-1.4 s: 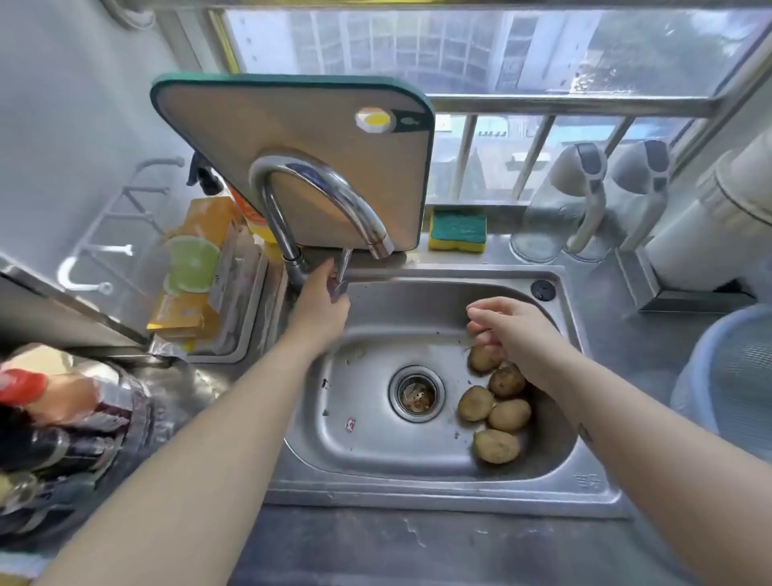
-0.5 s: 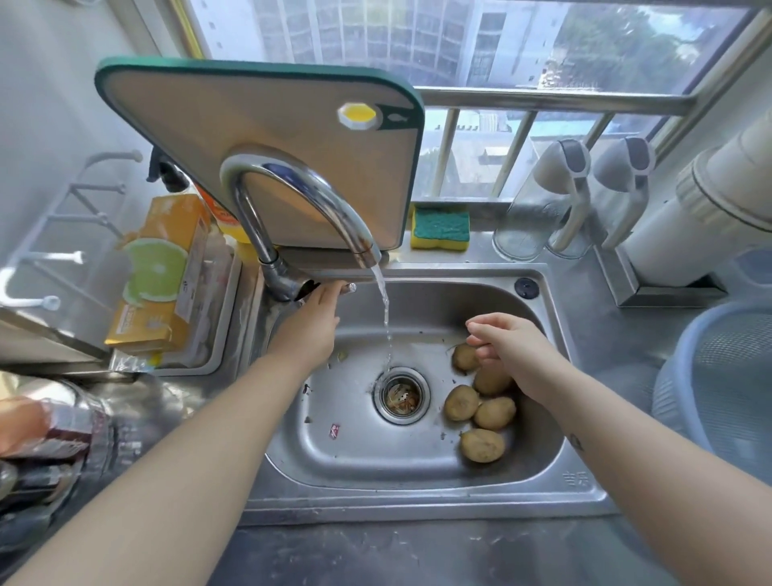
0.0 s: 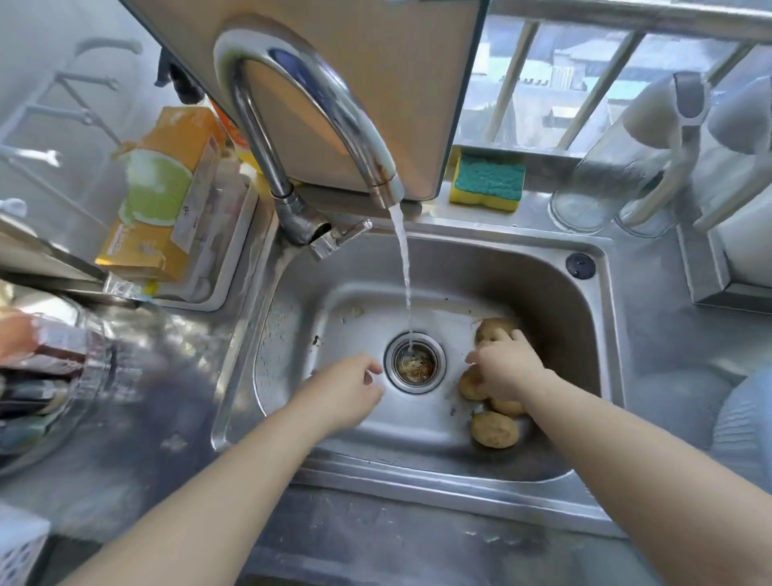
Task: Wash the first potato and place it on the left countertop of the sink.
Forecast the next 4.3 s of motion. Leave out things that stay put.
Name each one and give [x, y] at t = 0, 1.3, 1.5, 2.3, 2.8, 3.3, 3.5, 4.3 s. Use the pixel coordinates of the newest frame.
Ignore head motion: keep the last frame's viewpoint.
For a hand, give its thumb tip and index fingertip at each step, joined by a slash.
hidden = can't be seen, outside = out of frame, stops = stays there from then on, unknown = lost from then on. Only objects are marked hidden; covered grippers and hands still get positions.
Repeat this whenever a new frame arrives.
yellow-brown potato: [475, 384] [397, 304] [398, 301] [400, 298] [400, 305] [394, 304] [389, 306] [396, 302]
left hand: [382, 379]/[381, 367] [394, 289]/[400, 277] [416, 288]/[403, 278] [378, 273]/[406, 277] [379, 272]/[399, 275] [403, 293]/[404, 273] [390, 277]/[392, 277] [393, 273]/[388, 268]
right hand: [479, 378]/[467, 361] [406, 277]/[396, 281] [418, 284]/[394, 279] [384, 294]/[387, 270] [383, 296]/[367, 295] [409, 279]/[386, 293] [387, 295]/[369, 282] [400, 293]/[405, 260]

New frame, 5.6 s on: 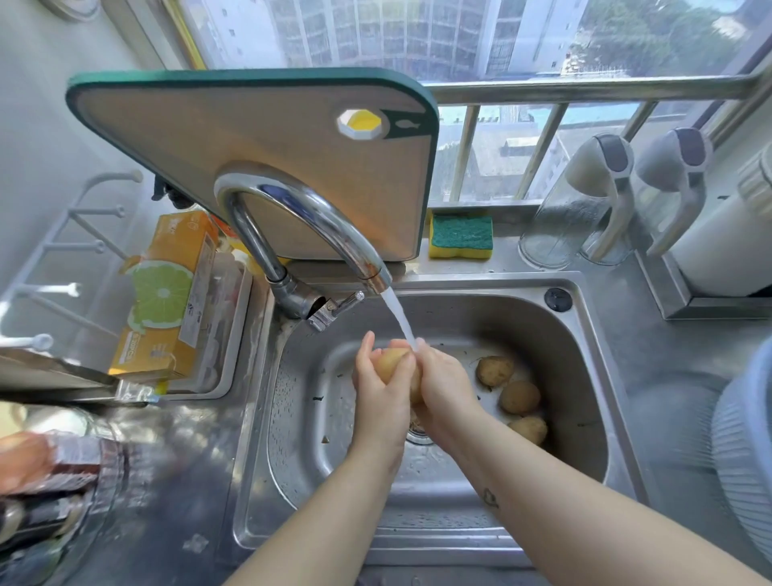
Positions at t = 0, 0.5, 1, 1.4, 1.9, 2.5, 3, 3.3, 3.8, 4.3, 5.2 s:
yellow-brown potato: [397, 369] [404, 361] [401, 362] [402, 361] [411, 354] [397, 354] [387, 365] [397, 359] [396, 361] [409, 360] [406, 356]
left hand: [413, 351]/[378, 326] [419, 354]/[401, 320] [386, 338]/[392, 327] [387, 337]/[396, 332] [392, 342]/[404, 333] [371, 325]/[396, 335] [363, 334]/[386, 348] [378, 325]/[399, 339] [391, 335]/[410, 339] [396, 333]/[427, 331] [382, 341]/[406, 334]
right hand: [407, 346]/[385, 348] [415, 338]/[398, 342] [392, 352]/[383, 340] [399, 345]/[379, 337] [420, 324]/[403, 332] [406, 332]/[384, 330] [396, 349]/[380, 337] [399, 340]/[383, 334] [408, 349]/[388, 340] [393, 336]/[399, 337] [425, 316]/[395, 334]

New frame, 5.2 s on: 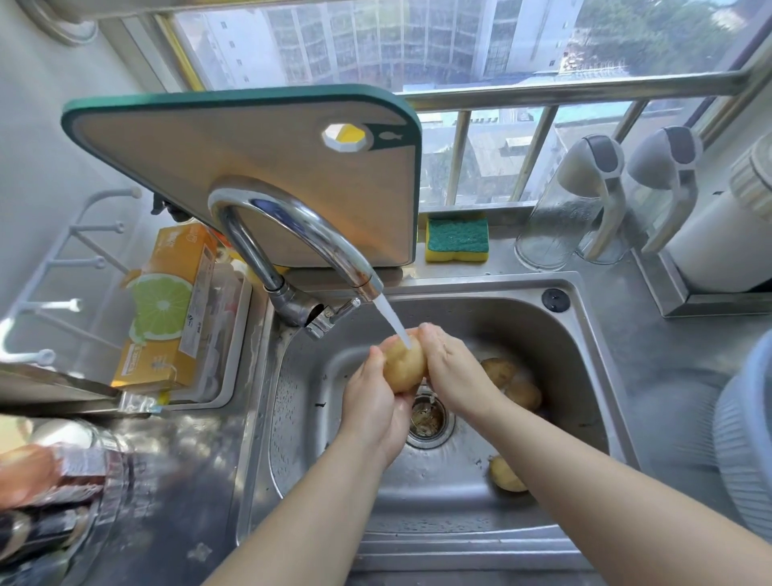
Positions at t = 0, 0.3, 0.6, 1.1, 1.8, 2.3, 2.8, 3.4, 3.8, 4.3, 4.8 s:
left hand: [379, 346]/[404, 339] [396, 339]/[418, 330] [416, 350]/[431, 333] [415, 352]/[429, 334] [432, 354]/[413, 317] [392, 326]/[408, 319] [407, 336]/[417, 320] [370, 332]/[385, 333] [414, 327]/[404, 324] [380, 327]/[394, 323] [391, 325]/[390, 323]
right hand: [421, 321]/[392, 339] [404, 336]/[398, 331] [417, 333]/[396, 342] [419, 328]/[399, 339] [419, 326]/[395, 335] [405, 341]/[397, 316] [418, 320]/[391, 351] [386, 377]/[391, 326] [423, 314]/[402, 339] [396, 331]/[394, 330] [394, 343]/[385, 319]

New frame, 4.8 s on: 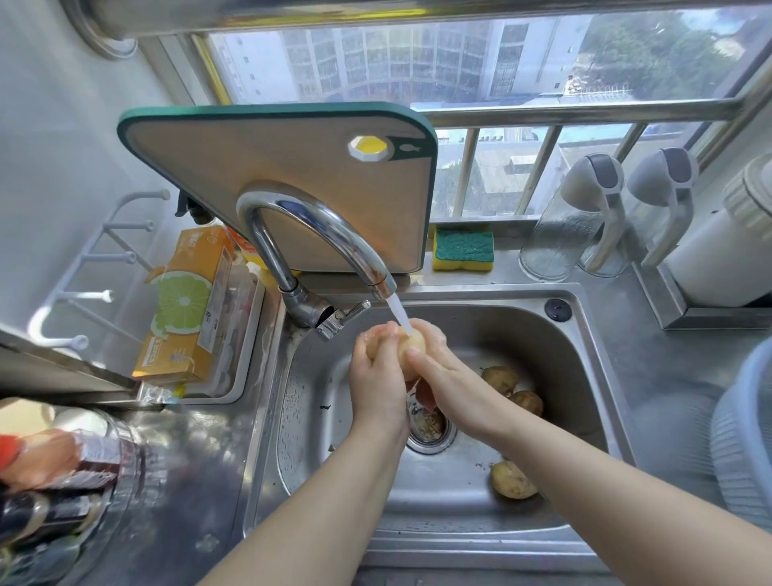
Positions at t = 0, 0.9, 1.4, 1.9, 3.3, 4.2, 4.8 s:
yellow-brown potato: [410, 353] [414, 357] [412, 354] [405, 357] [394, 361] [397, 361] [398, 353]
left hand: [401, 325]/[400, 324] [390, 318]/[409, 315] [383, 325]/[408, 323] [427, 361]/[405, 327] [373, 338]/[390, 343] [383, 332]/[397, 344] [384, 325]/[398, 334]
right hand: [403, 342]/[394, 320] [400, 331]/[383, 328] [396, 354]/[387, 335] [412, 328]/[391, 347] [390, 361]/[399, 362] [399, 342]/[399, 370] [396, 337]/[407, 369]

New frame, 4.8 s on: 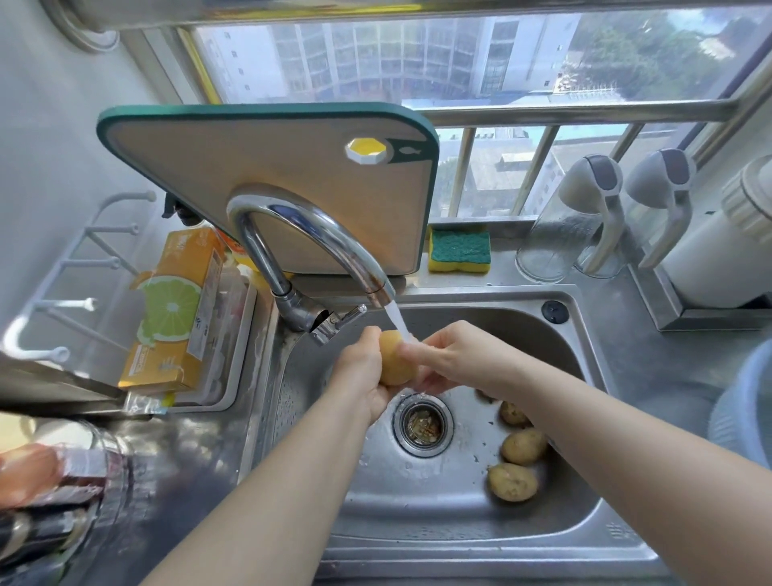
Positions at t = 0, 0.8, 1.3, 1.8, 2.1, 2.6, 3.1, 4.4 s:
yellow-brown potato: [396, 359] [407, 351] [422, 345] [407, 349] [400, 346] [411, 350] [401, 348] [404, 355]
left hand: [380, 329]/[395, 338] [385, 322]/[404, 321] [410, 314]/[426, 305] [374, 311]/[396, 308] [377, 324]/[384, 306] [410, 340]/[411, 321] [402, 345]/[411, 325] [380, 334]/[400, 320]
right hand: [393, 343]/[405, 375] [407, 322]/[396, 339] [426, 304]/[404, 353] [397, 340]/[392, 331] [392, 360]/[387, 329] [409, 363]/[399, 352] [399, 355]/[395, 356] [391, 365]/[391, 318]

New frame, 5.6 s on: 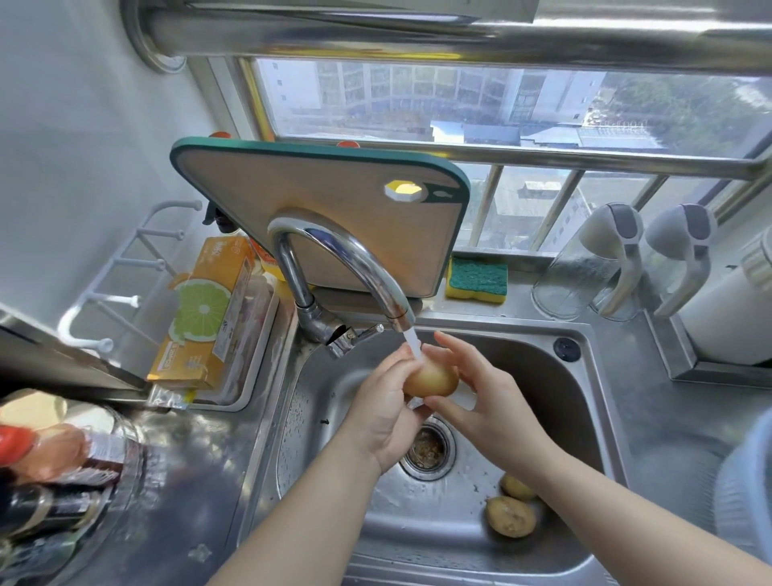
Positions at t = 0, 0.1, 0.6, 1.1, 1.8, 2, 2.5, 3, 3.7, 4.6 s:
yellow-brown potato: [431, 377] [427, 374] [406, 384] [411, 379] [413, 371] [421, 381] [410, 383] [423, 384] [416, 380] [403, 365]
left hand: [424, 360]/[439, 340] [417, 358]/[428, 336] [393, 354]/[417, 348] [390, 351]/[421, 354] [375, 347]/[399, 334] [406, 351]/[408, 323] [392, 350]/[381, 329] [416, 359]/[418, 341] [405, 363]/[419, 342] [383, 346]/[421, 344]
right hand: [424, 399]/[430, 330] [417, 393]/[429, 331] [396, 368]/[383, 353] [402, 367]/[385, 357] [391, 367]/[386, 353] [415, 348]/[408, 352] [413, 361]/[399, 348] [414, 343]/[392, 361] [416, 369]/[400, 356] [425, 343]/[410, 365]

